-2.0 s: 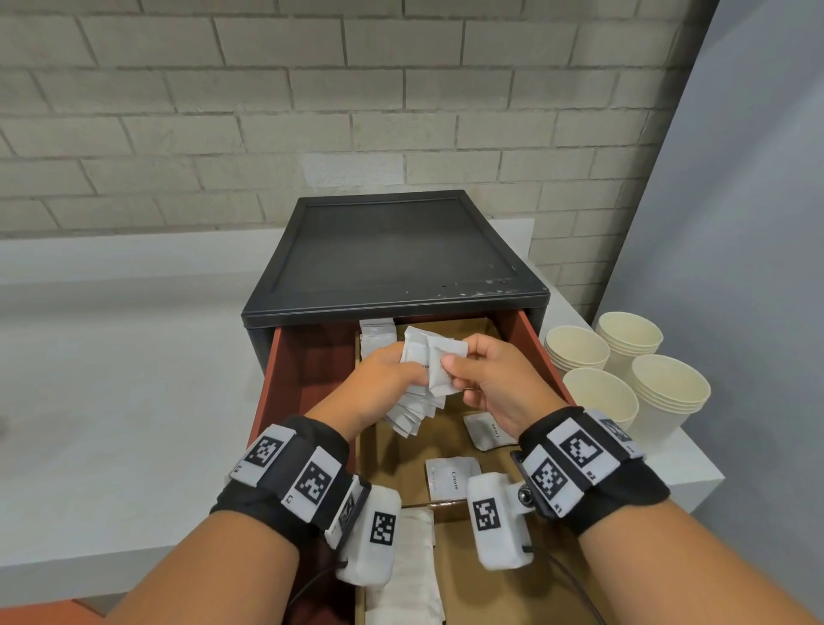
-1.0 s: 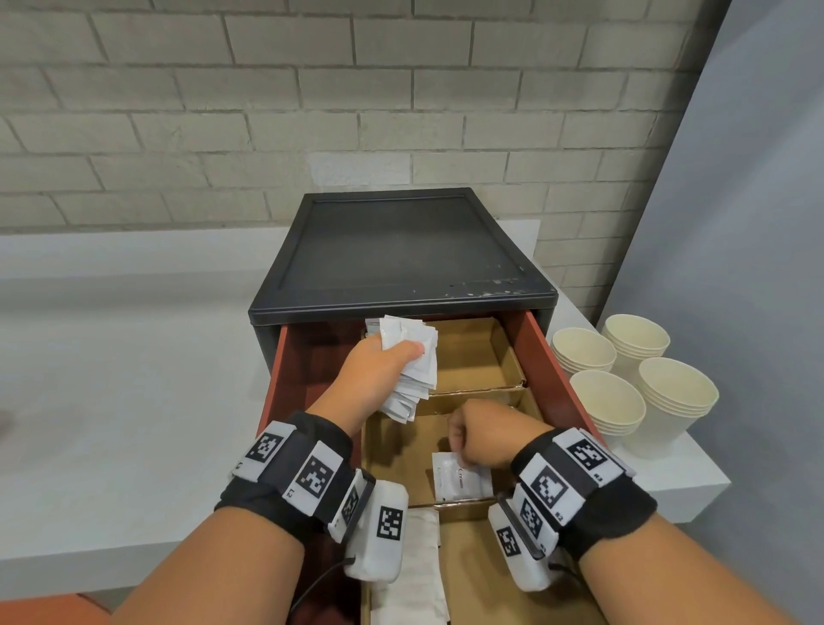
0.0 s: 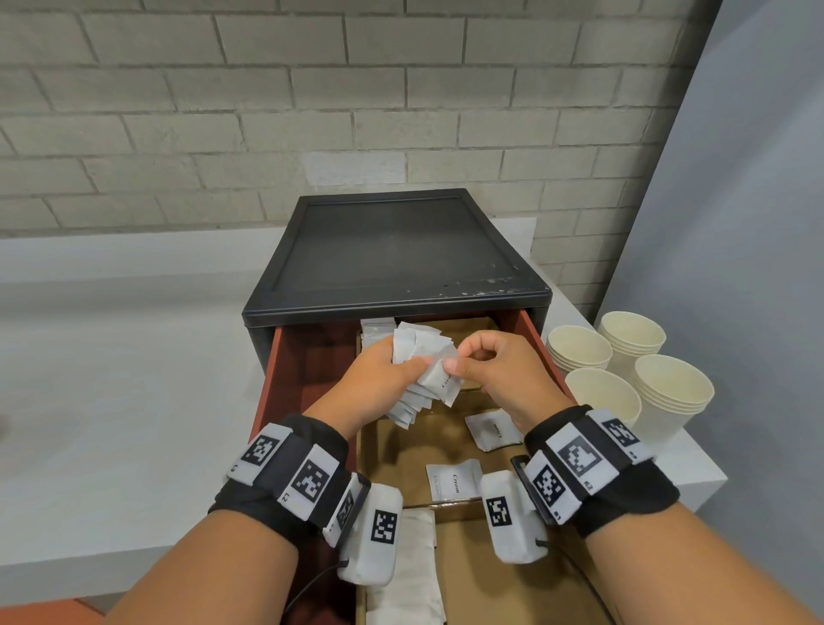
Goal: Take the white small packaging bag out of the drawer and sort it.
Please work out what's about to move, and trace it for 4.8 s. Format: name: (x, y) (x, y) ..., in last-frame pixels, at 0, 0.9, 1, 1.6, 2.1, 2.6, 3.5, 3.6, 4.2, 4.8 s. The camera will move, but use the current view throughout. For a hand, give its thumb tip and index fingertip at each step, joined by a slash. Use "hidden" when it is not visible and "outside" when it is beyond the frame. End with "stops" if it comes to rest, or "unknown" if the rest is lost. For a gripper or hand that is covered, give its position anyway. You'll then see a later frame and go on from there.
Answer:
bunch of small white packets: (417, 374) (406, 364) (405, 362) (405, 364) (406, 372) (415, 379) (404, 358) (403, 358) (426, 395) (411, 408)
small white packet: (453, 481) (453, 481) (453, 481) (449, 426) (452, 352) (437, 357) hidden hidden hidden hidden
small white packet: (493, 429) (493, 429) (493, 429) (493, 429) (493, 429) (493, 429) (482, 459) (482, 459) hidden hidden
left hand: (431, 351)/(433, 341) (417, 338)/(420, 338) (413, 336)/(416, 335) (413, 336)/(415, 336) (425, 341)/(424, 343) (439, 348)/(436, 347) (409, 332)/(405, 332) (407, 332)/(405, 332) (432, 403)/(446, 393) (388, 354)/(397, 370)
right hand: (443, 356)/(448, 361) (438, 347)/(429, 419) (421, 378)/(426, 438) (427, 389)/(452, 416) (463, 340)/(462, 313) (438, 351)/(447, 330) (494, 458)/(494, 435) (487, 458)/(493, 440) (421, 364)/(425, 362) (378, 410)/(399, 371)

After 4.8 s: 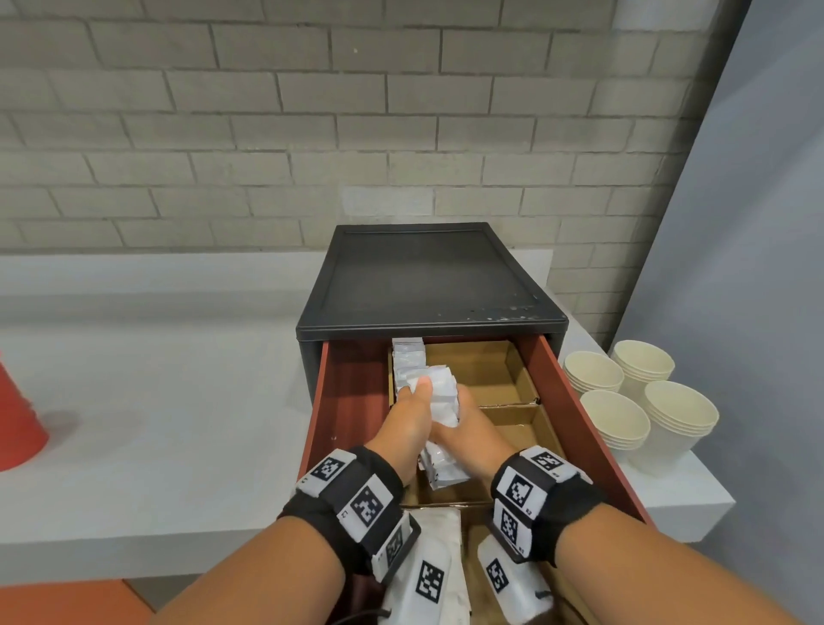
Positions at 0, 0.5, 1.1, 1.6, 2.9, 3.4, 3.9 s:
bunch of small white packets: (440, 419) (435, 438) (446, 447) (425, 449) (426, 443) stops
left hand: (421, 370)/(426, 385) (423, 388)/(437, 398) (447, 403)/(446, 400) (421, 402)/(427, 419) (415, 404)/(425, 413) (414, 404)/(412, 407) (413, 407)/(417, 395)
right hand: (412, 419)/(430, 386) (410, 468)/(421, 396) (445, 498)/(425, 456) (421, 502)/(416, 435) (408, 469)/(406, 413) (421, 495)/(418, 426) (415, 477)/(411, 424)

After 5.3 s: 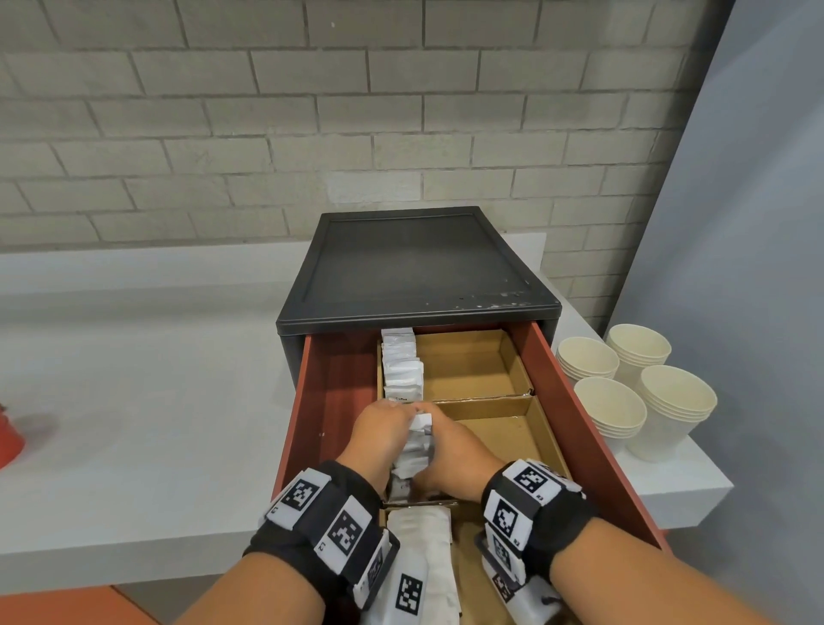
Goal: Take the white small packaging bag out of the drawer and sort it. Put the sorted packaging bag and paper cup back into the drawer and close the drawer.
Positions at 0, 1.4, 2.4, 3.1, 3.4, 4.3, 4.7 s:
bunch of small white packets: (415, 451) (407, 440) (409, 441) (410, 440) (409, 440) (418, 445) (377, 441)
cardboard divider tray: (483, 438) (483, 438) (483, 438) (483, 438) (483, 438) (480, 438) (439, 436)
left hand: (413, 409)/(417, 408) (392, 380)/(405, 398) (403, 376)/(401, 402) (404, 373)/(404, 397) (406, 375)/(407, 397) (548, 464)/(534, 457) (478, 494)/(465, 486)
right hand: (404, 482)/(397, 408) (397, 482)/(399, 385) (411, 473)/(413, 472) (404, 488)/(402, 425) (402, 485)/(399, 421) (593, 449)/(557, 433) (598, 470)/(550, 424)

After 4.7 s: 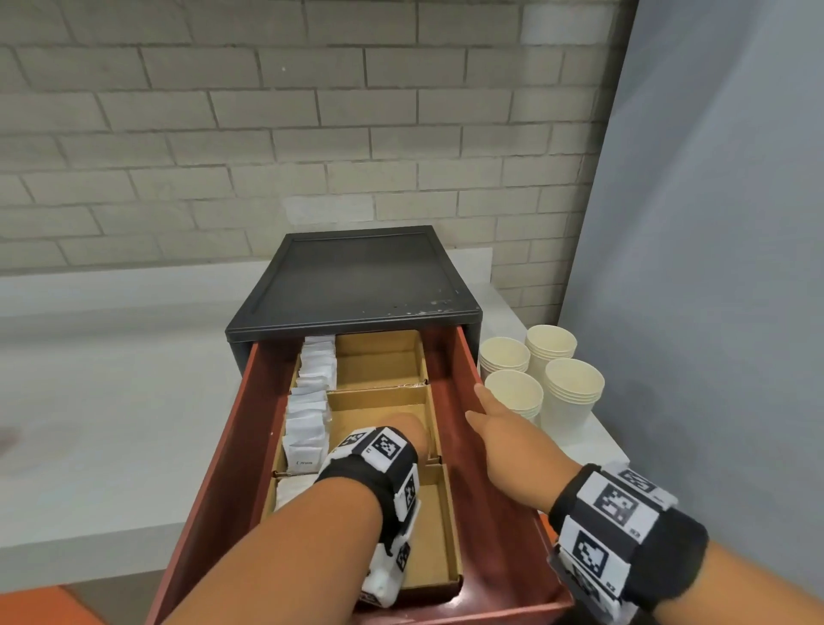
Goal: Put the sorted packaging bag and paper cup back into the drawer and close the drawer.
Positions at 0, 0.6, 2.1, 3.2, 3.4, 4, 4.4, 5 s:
bunch of small white packets: (306, 430) (286, 415) stops
stack of paper cups: (514, 396) (514, 396) (519, 342) (439, 367) (440, 359) (436, 346) stops
stack of paper cups: (570, 398) (570, 398) (570, 398) (570, 398) (570, 397) (556, 383) (525, 336) (432, 347)
left hand: (407, 478)/(393, 471) (379, 443)/(377, 450) (493, 364)/(474, 332) (455, 384)/(429, 350) (448, 385)/(419, 353) (413, 369)/(410, 380) (456, 361)/(455, 342) (456, 364)/(446, 319)
right hand: (490, 444)/(457, 408) (488, 447)/(454, 410) (496, 366)/(525, 317) (546, 417)/(603, 380) (544, 416)/(581, 381) (532, 405)/(557, 362) (503, 363)/(518, 314) (513, 399)/(522, 378)

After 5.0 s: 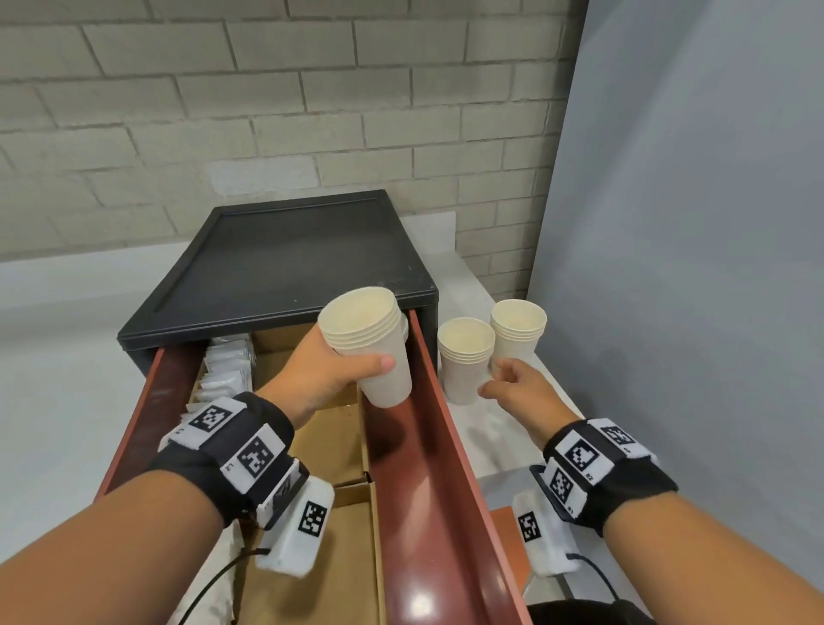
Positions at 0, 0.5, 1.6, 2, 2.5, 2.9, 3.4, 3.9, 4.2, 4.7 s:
stack of paper cups: (369, 345) (390, 387) (385, 375) stops
stack of paper cups: (465, 358) (443, 350) (392, 311) (373, 284) (354, 329) (382, 461) (396, 509) (394, 491) stops
stack of paper cups: (516, 334) (516, 334) (516, 334) (515, 336) (522, 318) (535, 272) (535, 281) (477, 326) (450, 352) (386, 415)
left hand: (401, 365)/(390, 306) (386, 419)/(377, 361) (427, 314)/(414, 262) (415, 302)/(404, 255) (415, 362)/(412, 298) (433, 465)/(437, 365) (403, 507)/(415, 428) (364, 424)/(365, 382) (414, 416)/(399, 333) (428, 477)/(425, 349)
right hand: (477, 390)/(488, 362) (437, 402)/(448, 355) (519, 332)/(552, 304) (483, 351)/(528, 327) (491, 332)/(526, 304) (496, 292)/(529, 246) (491, 311)/(523, 243) (439, 363)/(462, 277) (419, 388)/(437, 295) (471, 426)/(452, 392)

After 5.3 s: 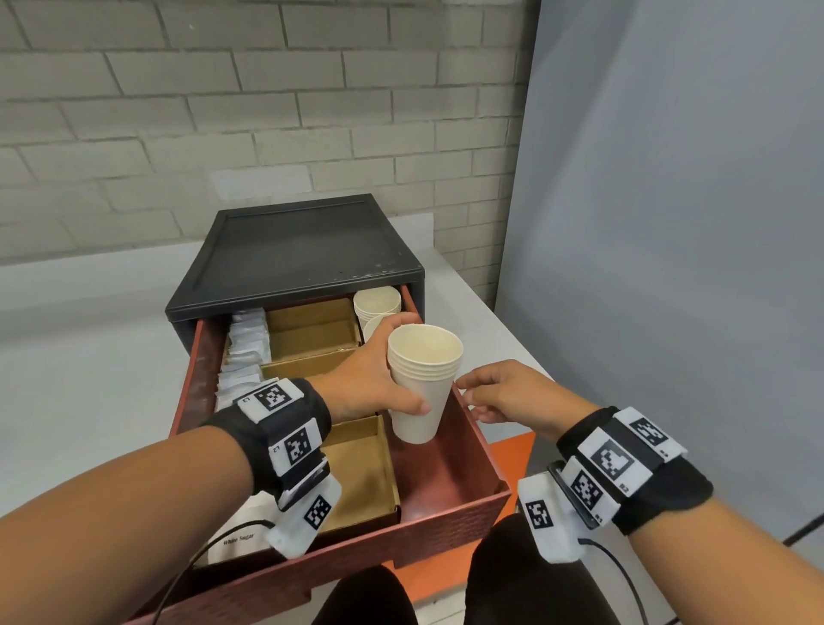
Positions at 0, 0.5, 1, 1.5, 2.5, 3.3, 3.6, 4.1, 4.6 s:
bunch of small white packets: (238, 385) (238, 385) (238, 385) (238, 385) (238, 385) (244, 360) (248, 342) (255, 322) hidden
cardboard divider tray: (315, 399) (315, 399) (315, 399) (315, 399) (315, 399) (299, 358) (302, 337) (304, 326) (307, 317)
stack of paper cups: (377, 329) (377, 329) (377, 329) (377, 329) (377, 329) (372, 305) (363, 298) hidden hidden
stack of paper cups: (407, 381) (407, 381) (407, 381) (407, 381) (407, 381) (380, 340) (373, 315) (349, 296) hidden
stack of paper cups: (422, 381) (427, 423) (426, 431) (425, 439) (424, 451) (403, 374) (396, 350) (376, 315) (363, 300)
red plastic drawer: (324, 425) (324, 425) (324, 425) (324, 425) (324, 425) (329, 391) (330, 377) (328, 362) (330, 353)
left hand: (430, 406)/(420, 317) (422, 445)/(433, 353) (433, 463)/(443, 382) (416, 467)/(440, 379) (348, 548)/(345, 403) (300, 460)/(230, 369) (301, 423)/(236, 346) (292, 371)/(233, 304) (293, 330)/(241, 271)
right hand: (468, 394)/(451, 382) (463, 394)/(450, 386) (467, 393)/(453, 382) (466, 394)/(452, 386) (433, 544)/(431, 399) (403, 431)/(424, 344) (395, 401)/(411, 335) (377, 359)/(383, 282) (357, 330)/(372, 255)

